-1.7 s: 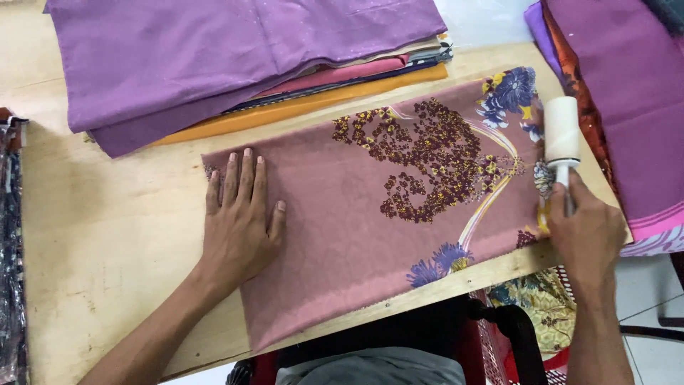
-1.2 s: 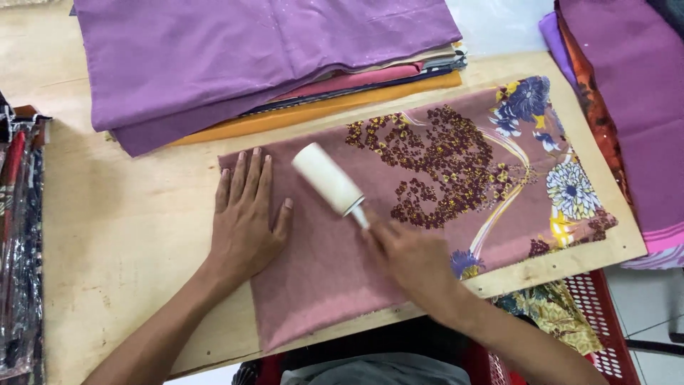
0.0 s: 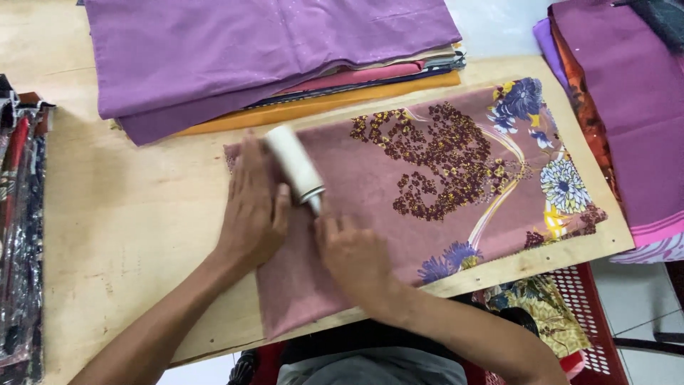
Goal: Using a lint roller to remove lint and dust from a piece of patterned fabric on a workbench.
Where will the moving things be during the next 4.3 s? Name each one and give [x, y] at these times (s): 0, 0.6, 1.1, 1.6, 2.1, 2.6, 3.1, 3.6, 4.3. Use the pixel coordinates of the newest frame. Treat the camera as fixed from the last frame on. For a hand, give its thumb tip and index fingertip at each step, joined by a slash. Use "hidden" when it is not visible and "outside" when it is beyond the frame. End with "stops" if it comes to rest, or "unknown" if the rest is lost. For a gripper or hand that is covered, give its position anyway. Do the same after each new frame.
white lint roller: [297, 169] [551, 105] [328, 233] [514, 154] [416, 224] [524, 201] [453, 234] [523, 217] [435, 223]
left hand: [283, 192]/[259, 142] [297, 199]/[283, 152] [275, 195]/[277, 153] [329, 238]/[326, 184] [327, 234]/[324, 185] [356, 276]/[356, 209] [346, 253]/[346, 200] [360, 288]/[366, 217] [300, 198]/[302, 167]
right hand: [321, 227]/[321, 199] [549, 150]/[553, 144] [362, 285]/[365, 264] [519, 207]/[527, 193] [450, 292]/[451, 276] [530, 260]/[535, 240] [484, 304]/[483, 298] [529, 278]/[533, 263] [451, 285]/[455, 261]

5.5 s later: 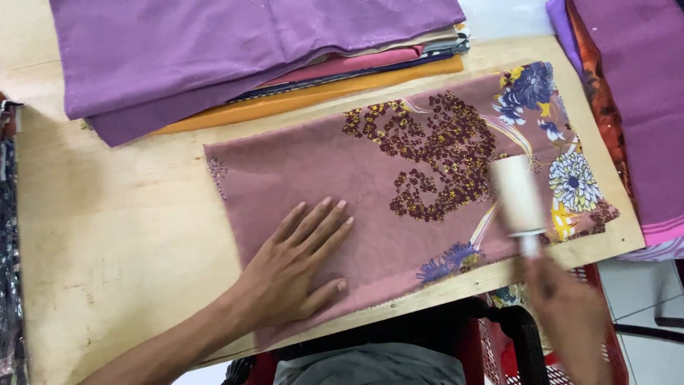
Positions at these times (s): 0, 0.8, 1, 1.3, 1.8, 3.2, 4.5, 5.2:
white lint roller: [520, 204] [432, 250] [561, 205] [592, 198] [494, 227] [518, 154] [340, 184] [423, 126]
left hand: [348, 283]/[354, 219] [349, 279]/[342, 205] [350, 283]/[343, 206] [347, 273]/[340, 205] [337, 253]/[333, 196] [292, 197]/[277, 150] [321, 230]/[271, 141] [298, 205]/[270, 151]
right hand: [528, 270]/[533, 259] [463, 317]/[467, 313] [564, 269]/[567, 258] [578, 268]/[589, 254] [508, 296]/[515, 289] [525, 228]/[531, 202] [391, 257]/[388, 235] [439, 180]/[441, 166]

